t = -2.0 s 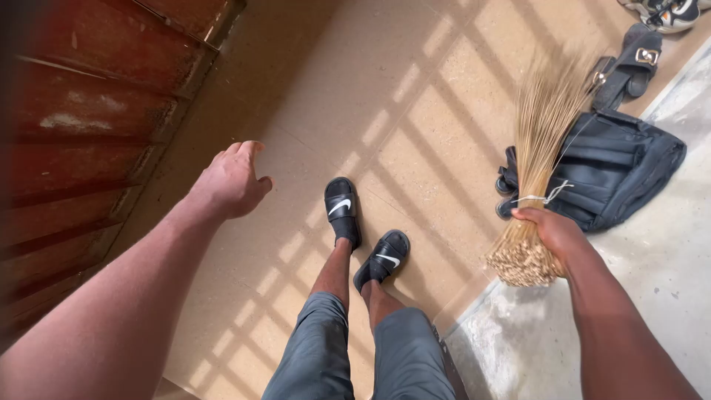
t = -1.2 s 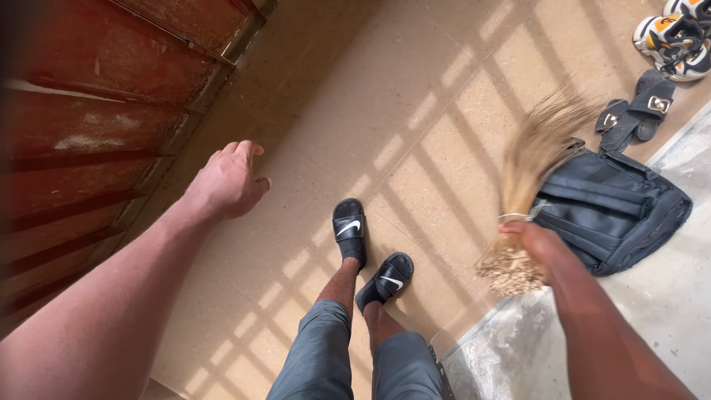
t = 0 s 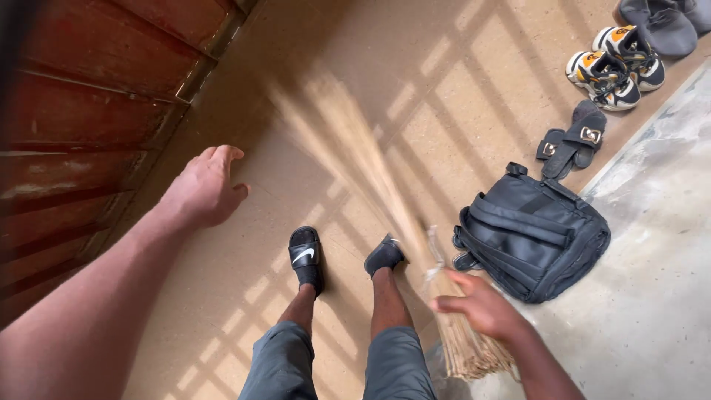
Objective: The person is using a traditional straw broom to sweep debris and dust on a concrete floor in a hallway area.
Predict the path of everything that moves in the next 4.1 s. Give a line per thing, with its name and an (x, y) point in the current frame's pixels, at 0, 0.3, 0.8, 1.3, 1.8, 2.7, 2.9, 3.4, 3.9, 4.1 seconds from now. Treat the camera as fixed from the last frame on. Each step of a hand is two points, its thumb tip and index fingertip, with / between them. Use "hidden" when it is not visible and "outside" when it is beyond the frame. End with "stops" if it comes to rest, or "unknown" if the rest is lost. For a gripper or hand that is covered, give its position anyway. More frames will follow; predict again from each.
straw hand broom: (398, 217) (506, 193) (483, 174) (434, 215) (480, 157) (431, 153) (514, 100) (478, 136) (603, 39) (496, 121)
left hand: (246, 190)/(234, 155) (287, 186)/(274, 154) (318, 172)/(303, 139) (334, 159)/(320, 126) (330, 111)/(317, 76) (330, 63)/(315, 30) (320, 59)/(303, 26) (364, 46)/(338, 16) (389, 45)/(359, 14) (397, 43)/(369, 9)
right hand: (436, 303)/(444, 271) (488, 246)/(483, 247) (498, 267)/(509, 240) (471, 269)/(468, 242) (481, 212)/(482, 207) (468, 200)/(466, 166) (560, 177)/(567, 149) (513, 174)/(508, 177) (593, 85)/(589, 101) (546, 156)/(533, 158)

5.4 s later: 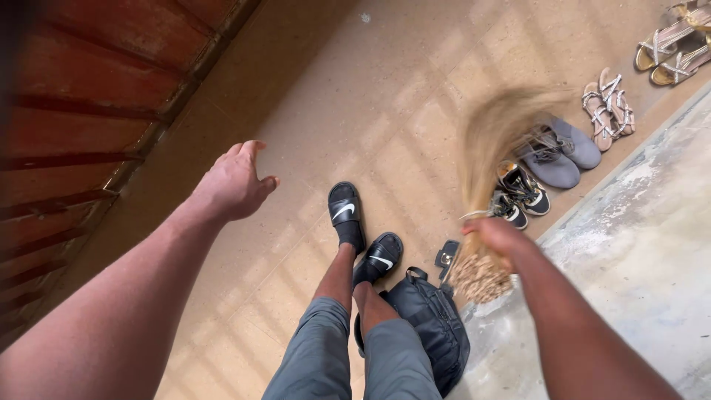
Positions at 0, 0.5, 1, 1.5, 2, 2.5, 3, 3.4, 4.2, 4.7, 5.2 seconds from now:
straw hand broom: (480, 189) (524, 167) (375, 216) (544, 137) (491, 138) (494, 138) (631, 102) (483, 146) (524, 113) (668, 59) (533, 69)
left hand: (276, 182)/(256, 147) (266, 144)/(248, 107) (265, 141)/(247, 107) (282, 117)/(265, 77) (337, 105)/(313, 70) (362, 105)/(340, 71) (365, 97)/(342, 63) (385, 89)/(363, 53) (413, 9)/outside outside outside
right hand: (466, 226)/(464, 232) (521, 229)/(534, 223) (402, 261)/(410, 244) (525, 171)/(527, 176) (523, 205)/(535, 181) (500, 196)/(501, 203) (610, 165)/(610, 165) (500, 203)/(498, 208) (540, 159)/(533, 164) (646, 104)/(632, 128) (568, 118)/(570, 110)

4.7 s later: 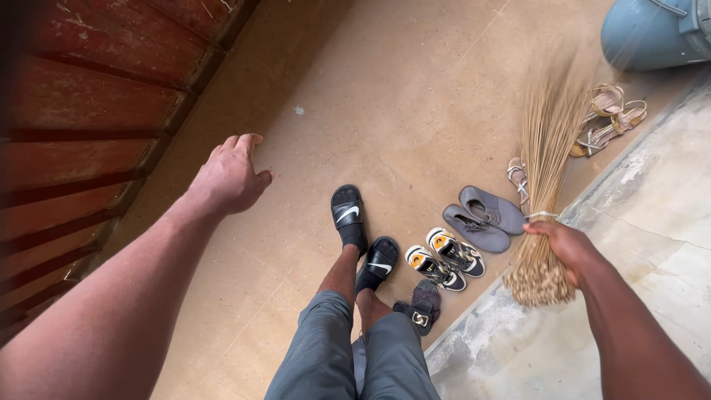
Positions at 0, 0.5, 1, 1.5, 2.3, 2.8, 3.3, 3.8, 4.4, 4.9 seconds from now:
straw hand broom: (545, 183) (429, 198) (457, 172) (605, 130) (584, 123) (632, 74) (594, 60) (581, 42) (641, 18) (686, 3)
left hand: (269, 175)/(252, 140) (261, 150)/(243, 113) (297, 139)/(276, 100) (375, 95)/(351, 53) (434, 60)/(415, 20) (425, 28)/outside outside outside outside outside
right hand: (526, 227)/(523, 237) (452, 256)/(463, 233) (462, 225)/(462, 229) (589, 176)/(576, 181) (573, 167)/(568, 178) (620, 138)/(627, 137) (606, 133)/(620, 110) (619, 101)/(628, 89) (664, 74)/(669, 80) (694, 56)/(692, 54)

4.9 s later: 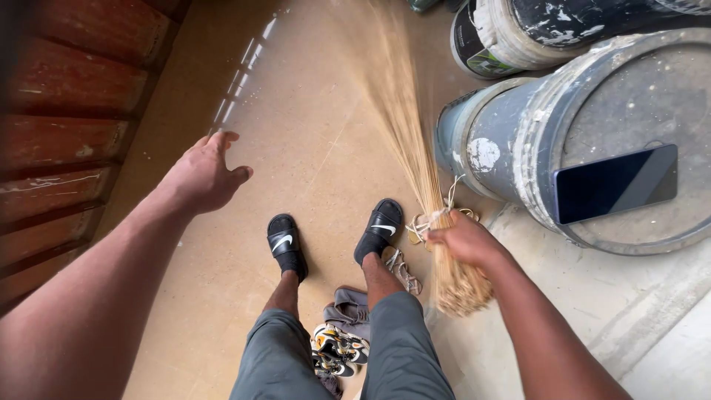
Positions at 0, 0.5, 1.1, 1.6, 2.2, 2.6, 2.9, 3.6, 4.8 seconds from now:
straw hand broom: (423, 178) (434, 167) (402, 184) (383, 162) (349, 145) (333, 119) (350, 79) (309, 69) outside
left hand: (250, 171)/(229, 139) (267, 160)/(245, 126) (271, 145)/(249, 108) (219, 130)/(196, 97) (172, 144)/(150, 115) (150, 138)/(132, 109) (147, 147)/(125, 121) (152, 161)/(125, 147) (194, 189)/(164, 185)
right hand: (419, 237)/(444, 212) (425, 231)/(438, 220) (423, 234)/(441, 206) (409, 204)/(426, 173) (377, 184)/(391, 166) (340, 148)/(351, 149) (374, 125)/(379, 125) (330, 104)/(341, 115) outside/(315, 12)

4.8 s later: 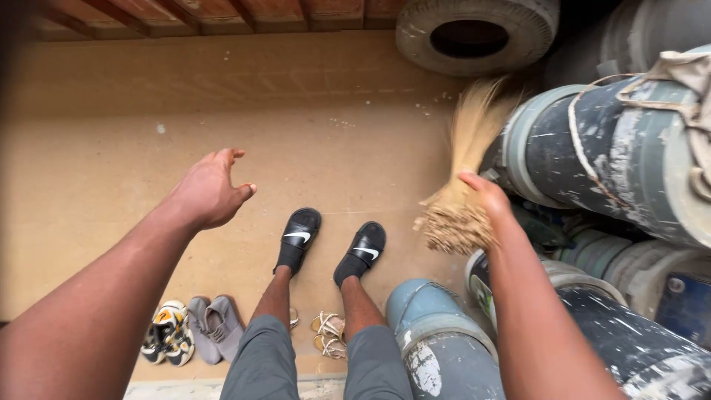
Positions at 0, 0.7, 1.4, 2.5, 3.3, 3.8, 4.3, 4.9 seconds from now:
straw hand broom: (467, 167) (350, 216) (325, 196) (218, 208) (117, 161) (179, 139) (158, 121) (233, 124)
left hand: (252, 187)/(233, 152) (219, 193)/(204, 155) (146, 217)/(130, 182) (71, 256)/(52, 232) (67, 279)/(37, 268) (124, 261)/(96, 265) (200, 306)/(176, 317) (266, 325)/(248, 341)
right hand: (462, 172)/(449, 183) (366, 246)/(371, 245) (343, 256)/(354, 245) (217, 235)/(244, 227) (139, 183)/(164, 181) (203, 153)/(233, 148) (196, 133)/(214, 127) (253, 72)/(248, 49)

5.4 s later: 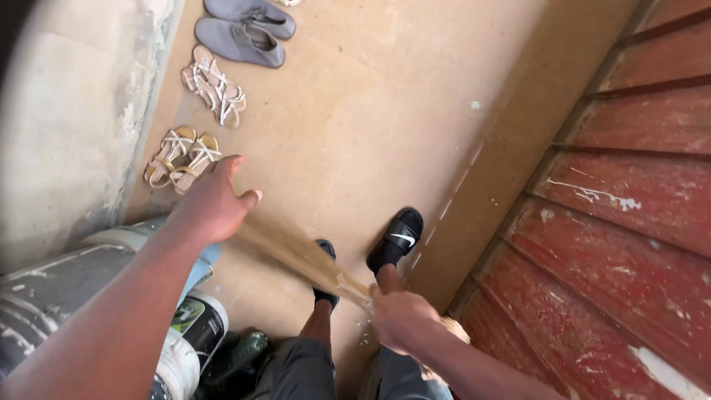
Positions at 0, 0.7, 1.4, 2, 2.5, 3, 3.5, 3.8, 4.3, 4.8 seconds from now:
straw hand broom: (317, 269) (374, 197) (453, 128) (435, 79) (430, 59) (514, 21) outside (466, 33) outside outside
left hand: (256, 195)/(236, 156) (252, 192)/(230, 155) (239, 149)/(219, 108) (174, 81)/(161, 41) (198, 40)/(178, 4) outside outside outside outside outside
right hand: (388, 315)/(376, 281) (438, 274)/(433, 246) (460, 209)/(480, 195) (440, 124)/(461, 119) (451, 131)/(442, 128) (514, 66)/(528, 86) (519, 17)/(537, 17) (520, 65)/(533, 47) (488, 4)/outside outside

